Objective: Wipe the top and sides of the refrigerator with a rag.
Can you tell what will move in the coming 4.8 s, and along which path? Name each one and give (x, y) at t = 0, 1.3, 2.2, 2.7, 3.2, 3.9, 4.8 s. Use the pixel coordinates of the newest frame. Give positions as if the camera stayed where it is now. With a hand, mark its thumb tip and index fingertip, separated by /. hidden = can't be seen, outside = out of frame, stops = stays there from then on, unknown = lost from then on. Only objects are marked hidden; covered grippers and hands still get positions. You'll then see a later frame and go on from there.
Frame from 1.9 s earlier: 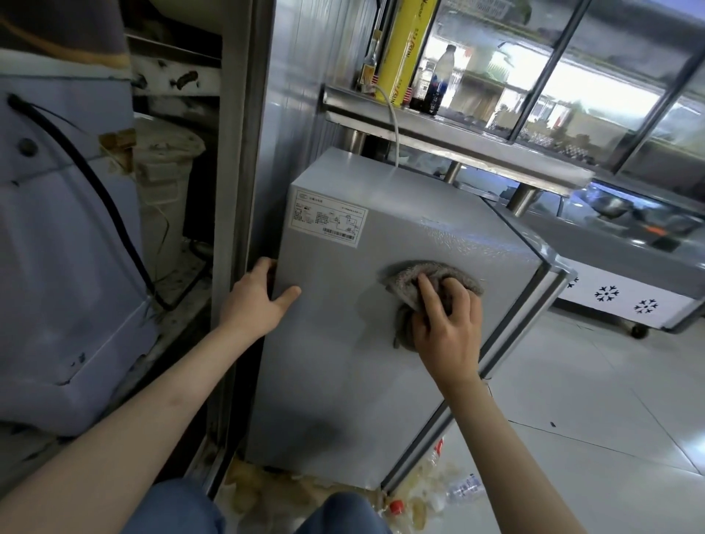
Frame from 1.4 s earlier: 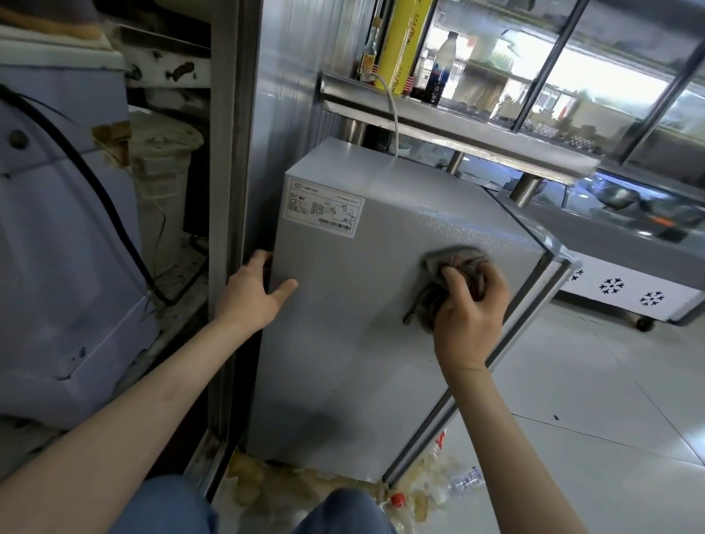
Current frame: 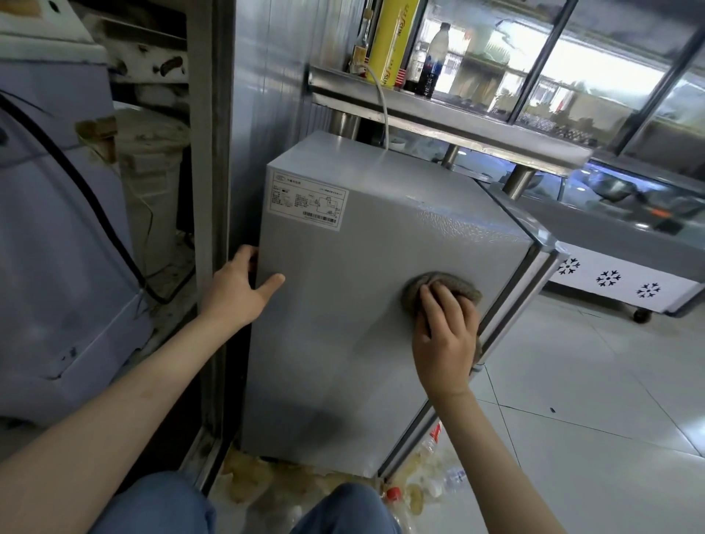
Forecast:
gray-brown rag: (437, 295) (415, 331) (454, 289) (432, 283) (400, 349) (399, 367) (376, 375)
right hand: (434, 311)/(429, 286) (404, 350)/(405, 326) (452, 288)/(477, 264) (412, 294)/(422, 267) (395, 350)/(417, 331) (407, 351)/(429, 358) (382, 363)/(402, 365)

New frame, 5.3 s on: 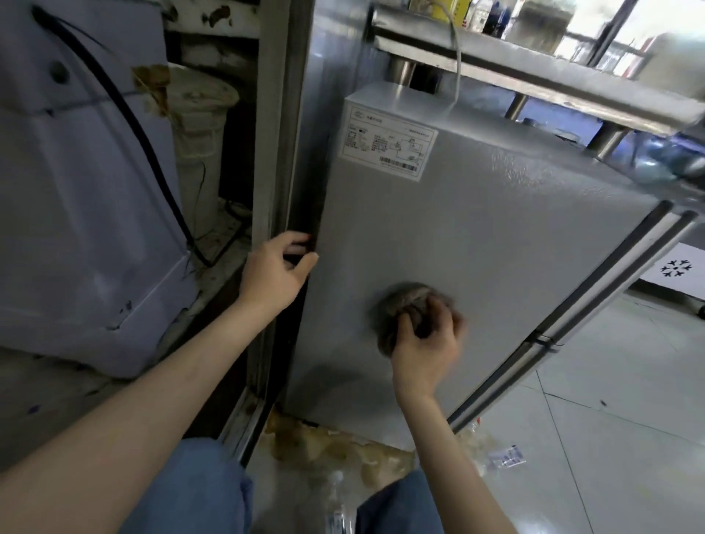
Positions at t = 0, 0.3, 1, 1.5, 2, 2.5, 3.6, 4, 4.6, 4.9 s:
gray-brown rag: (408, 312) (358, 290) (340, 273) (347, 230) (358, 337) (323, 351) (314, 351) (325, 364) (332, 368) (335, 345)
left hand: (316, 250)/(309, 232) (274, 277)/(277, 272) (257, 294)/(258, 289) (262, 288)/(262, 284) (318, 262)/(303, 246) (316, 283)/(306, 273) (316, 287)/(305, 274) (314, 289)/(305, 277) (313, 291)/(306, 282) (312, 300)/(304, 289)
right hand: (401, 313)/(424, 297) (350, 298)/(359, 277) (335, 279)/(325, 256) (344, 234)/(329, 210) (357, 348)/(358, 328) (321, 347)/(334, 342) (313, 344)/(325, 340) (321, 363)/(324, 349) (335, 363)/(333, 349) (337, 343)/(334, 331)

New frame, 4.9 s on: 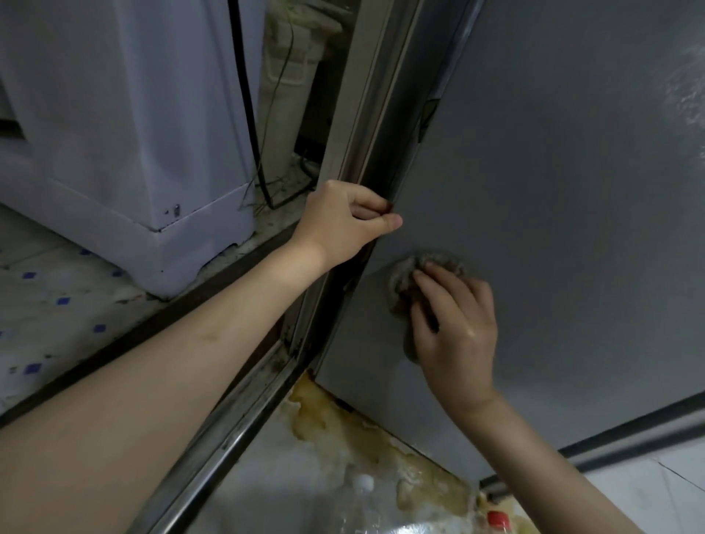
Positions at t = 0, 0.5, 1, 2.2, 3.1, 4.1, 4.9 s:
gray-brown rag: (421, 292) (410, 313) (405, 352) (383, 370) (404, 398) (335, 378) (380, 390)
left hand: (402, 218)/(391, 205) (395, 222)/(389, 206) (390, 237)/(384, 217) (380, 255)/(375, 239) (380, 254)/(375, 246) (379, 252)/(373, 242) (377, 255)/(369, 245)
right hand: (424, 291)/(424, 270) (400, 308)/(388, 295) (384, 348)/(374, 332) (356, 373)/(350, 363) (379, 400)/(373, 393) (340, 388)/(337, 378) (379, 396)/(381, 395)

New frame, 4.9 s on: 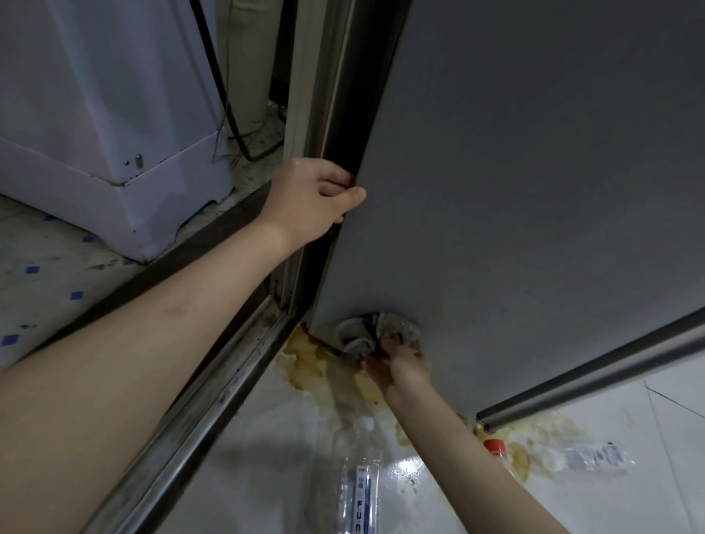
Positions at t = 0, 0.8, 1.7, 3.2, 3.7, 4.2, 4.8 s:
gray-brown rag: (377, 336) (413, 342) (458, 292) (433, 297) (470, 319) (501, 322) (545, 336)
left hand: (364, 188)/(355, 178) (363, 191)/(353, 177) (363, 194)/(355, 176) (363, 213)/(349, 194) stops
right hand: (376, 342)/(378, 341) (414, 341)/(431, 353) (456, 289)/(484, 295) (427, 311)/(434, 279) (467, 332)/(481, 304) (506, 332)/(519, 307) (547, 349)/(571, 329)

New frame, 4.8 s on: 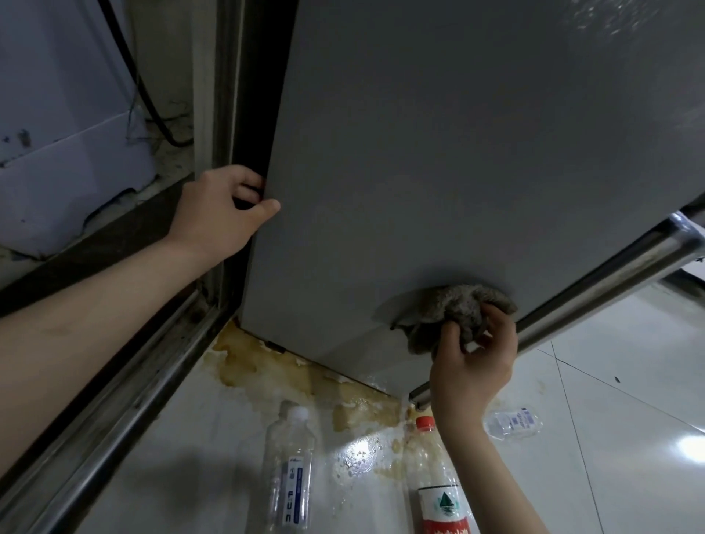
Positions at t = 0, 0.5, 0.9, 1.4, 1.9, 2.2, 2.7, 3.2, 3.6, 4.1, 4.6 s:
gray-brown rag: (454, 313) (477, 319) (479, 328) (417, 338) (421, 348) (412, 335) (396, 345) (383, 364) (376, 367) (388, 387) (410, 383)
right hand: (455, 324)/(475, 304) (483, 327)/(511, 308) (478, 338)/(507, 323) (409, 352)/(429, 329) (413, 362)/(436, 346) (405, 341)/(431, 331) (399, 347)/(424, 346) (388, 364)/(413, 365) (376, 368)/(400, 368) (384, 386)/(408, 380) (411, 385)/(433, 376)

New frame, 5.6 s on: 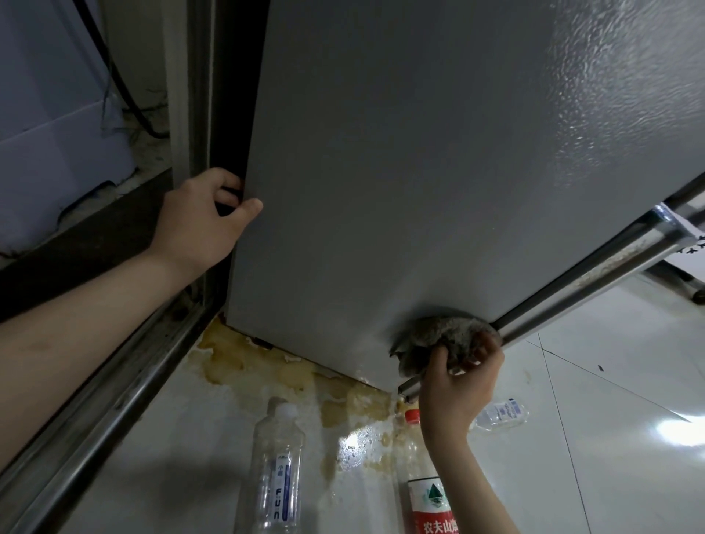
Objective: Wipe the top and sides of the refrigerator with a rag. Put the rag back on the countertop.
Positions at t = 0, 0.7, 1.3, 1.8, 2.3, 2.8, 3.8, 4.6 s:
gray-brown rag: (443, 342) (423, 301) (410, 267) (349, 276) (326, 267) (382, 205) hidden hidden
left hand: (259, 193)/(247, 184) (260, 194)/(250, 186) (261, 195)/(248, 182) (258, 196)/(249, 183) (236, 174)/(238, 169) (252, 149)/(279, 132) unknown
right hand: (443, 346)/(474, 331) (413, 315)/(440, 286) (401, 279)/(428, 246) (346, 285)/(360, 243) (326, 275)/(329, 237) (384, 219)/(409, 168) unknown

